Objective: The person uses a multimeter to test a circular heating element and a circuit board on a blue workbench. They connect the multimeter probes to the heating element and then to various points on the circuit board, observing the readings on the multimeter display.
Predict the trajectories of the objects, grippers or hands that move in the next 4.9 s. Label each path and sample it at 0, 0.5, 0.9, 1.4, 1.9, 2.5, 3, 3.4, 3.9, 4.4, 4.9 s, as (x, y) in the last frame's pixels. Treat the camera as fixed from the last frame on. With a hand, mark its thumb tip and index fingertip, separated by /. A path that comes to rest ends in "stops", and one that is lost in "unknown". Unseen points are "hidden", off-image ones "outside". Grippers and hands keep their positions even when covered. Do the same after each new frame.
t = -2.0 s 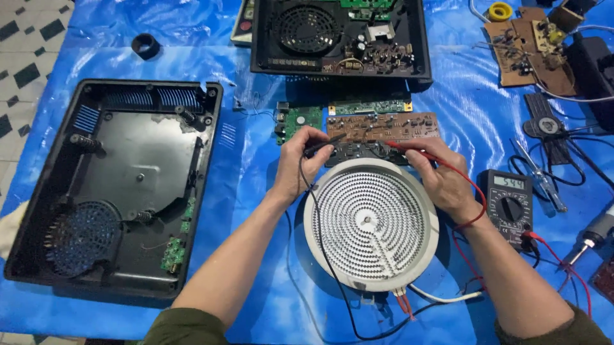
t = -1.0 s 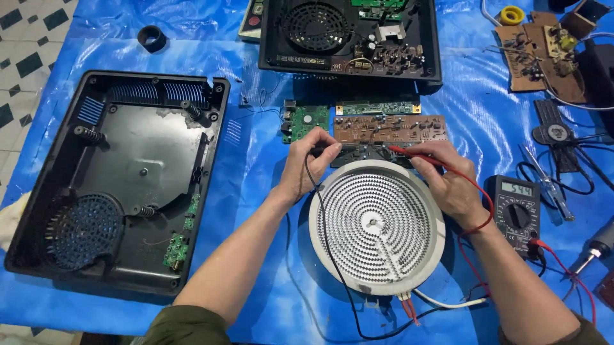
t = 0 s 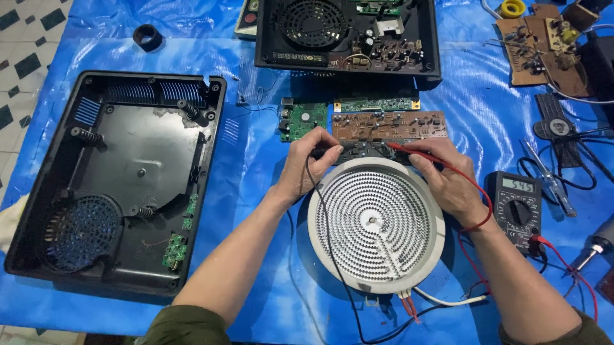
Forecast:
right hand: (412, 153)/(406, 142) (407, 157)/(399, 148) (409, 155)/(401, 147) (411, 154)/(402, 147) (408, 155)/(400, 147) (408, 156)/(399, 147) (411, 154)/(400, 147) (411, 153)/(401, 146) (416, 150)/(407, 141) (422, 147)/(413, 141) (418, 152)/(412, 146)

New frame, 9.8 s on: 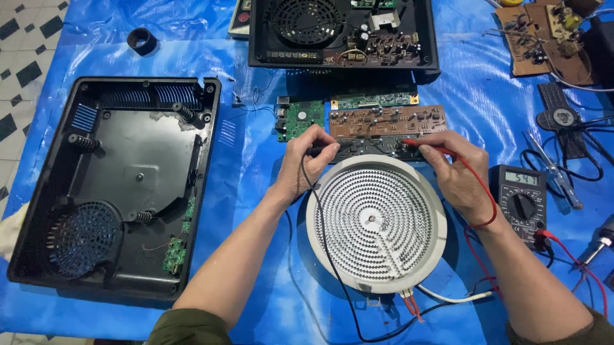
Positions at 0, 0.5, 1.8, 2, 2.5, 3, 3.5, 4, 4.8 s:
left hand: (339, 146)/(336, 144) (339, 145)/(336, 144) (325, 148)/(324, 150) (328, 153)/(328, 153) (329, 154)/(329, 154) (330, 153)/(330, 152) (328, 152)/(329, 152) (328, 150)/(327, 150) (334, 151)/(334, 148)

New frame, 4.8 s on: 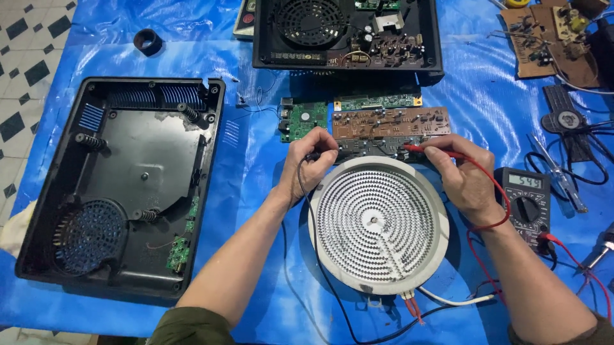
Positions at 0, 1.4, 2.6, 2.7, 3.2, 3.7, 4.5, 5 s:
right hand: (430, 146)/(424, 141) (426, 148)/(420, 143) (441, 145)/(435, 143) (440, 144)/(434, 142) (434, 141)/(434, 139) (423, 148)/(425, 143) (420, 149)/(420, 146) (418, 149)/(418, 145)

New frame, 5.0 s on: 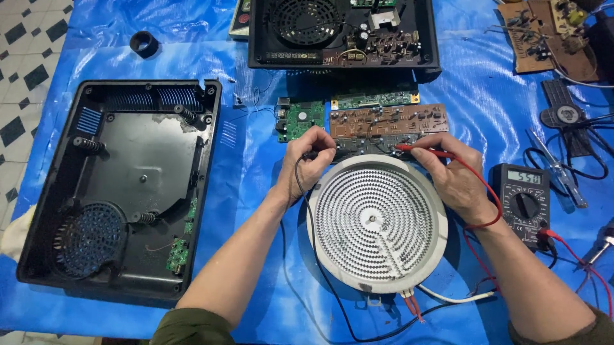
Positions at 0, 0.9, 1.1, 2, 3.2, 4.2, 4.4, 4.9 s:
right hand: (415, 146)/(415, 143) (413, 147)/(413, 143) (415, 149)/(412, 142) (414, 149)/(409, 143) (413, 150)/(408, 146) (410, 153)/(407, 148) (415, 150)/(412, 141) (429, 141)/(428, 140)

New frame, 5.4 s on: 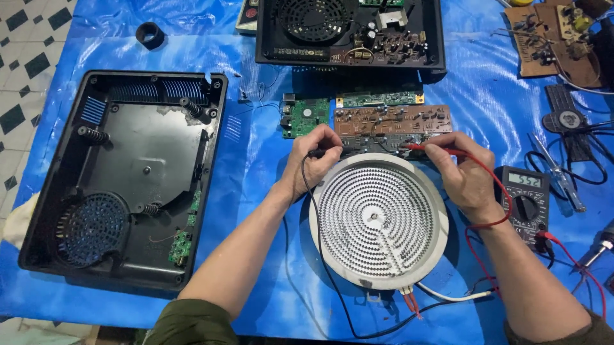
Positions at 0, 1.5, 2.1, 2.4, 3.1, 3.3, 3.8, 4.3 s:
red multimeter probe: (423, 148) (430, 149) (431, 153) (429, 151) (437, 144) (435, 145) (433, 145) (430, 146)
right hand: (429, 143)/(427, 140) (420, 152)/(423, 145) (420, 151)/(422, 150) (421, 150)/(424, 147) (433, 140)/(435, 136) (433, 142)/(435, 138) (433, 141)/(434, 139) (426, 143)/(428, 141)

